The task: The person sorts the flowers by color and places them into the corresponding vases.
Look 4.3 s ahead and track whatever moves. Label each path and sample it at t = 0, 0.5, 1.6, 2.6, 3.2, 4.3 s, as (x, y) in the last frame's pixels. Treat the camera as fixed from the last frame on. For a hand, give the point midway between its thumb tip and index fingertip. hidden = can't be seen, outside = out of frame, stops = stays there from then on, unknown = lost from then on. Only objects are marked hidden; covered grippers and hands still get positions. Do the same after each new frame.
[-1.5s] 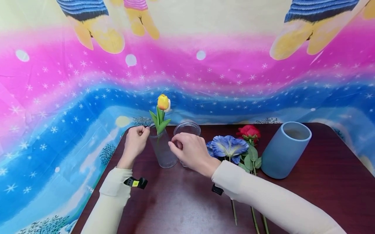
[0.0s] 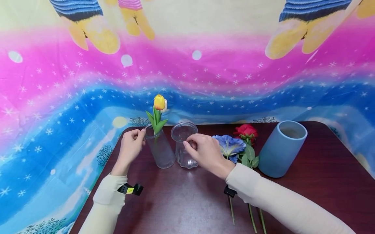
blue iris flower: (230, 146) (230, 146) (230, 146) (230, 146) (230, 146) (221, 145)
left hand: (146, 136) (146, 138) (161, 140) (176, 141) stops
right hand: (187, 144) (191, 143) (210, 147) (222, 156) (230, 168) (233, 170)

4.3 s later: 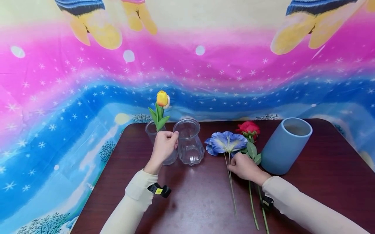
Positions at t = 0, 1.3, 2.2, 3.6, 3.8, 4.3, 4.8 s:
blue iris flower: (227, 142) (234, 127) (248, 114) (276, 100) (280, 97) (285, 93) (286, 89)
right hand: (235, 168) (235, 157) (239, 144) (251, 129) (252, 126) (252, 119) (250, 115)

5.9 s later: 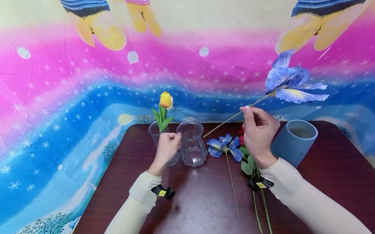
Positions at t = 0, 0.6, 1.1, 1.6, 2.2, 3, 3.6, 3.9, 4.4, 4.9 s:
blue iris flower: (289, 83) (280, 78) (266, 84) (246, 87) (225, 91) (201, 94) (191, 100) (190, 103) (188, 109) (188, 104)
right hand: (245, 108) (239, 104) (229, 105) (218, 108) (206, 114) (196, 120) (192, 125) (192, 128) (193, 132) (191, 128)

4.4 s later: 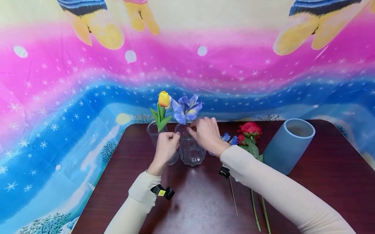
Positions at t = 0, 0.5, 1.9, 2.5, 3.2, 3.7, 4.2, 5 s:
blue iris flower: (230, 140) (230, 140) (230, 140) (230, 140) (230, 140) (230, 140) (230, 140) (222, 145)
right hand: (191, 132) (190, 127) (210, 136) (219, 141) (227, 156) (228, 164) (230, 168) (231, 168)

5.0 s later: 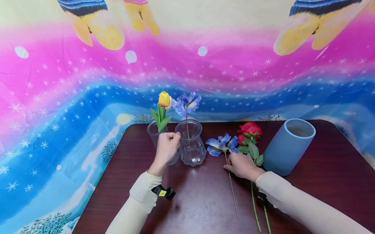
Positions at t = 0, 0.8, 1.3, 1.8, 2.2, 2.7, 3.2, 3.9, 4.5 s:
blue iris flower: (222, 145) (220, 139) (220, 136) (220, 131) (222, 126) (225, 122) (232, 113) (250, 102) (268, 93)
right hand: (231, 168) (232, 162) (232, 159) (231, 156) (230, 154) (232, 151) (234, 144) (237, 132) (244, 121)

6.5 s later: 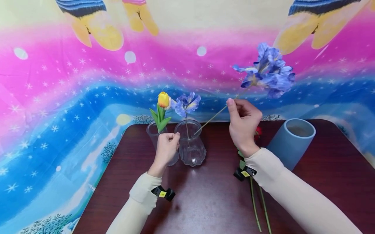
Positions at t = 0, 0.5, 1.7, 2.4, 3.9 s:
blue iris flower: (267, 73) (240, 85) (205, 104) (199, 115) (204, 116)
right hand: (230, 101) (212, 110) (195, 129) (196, 128) (205, 140)

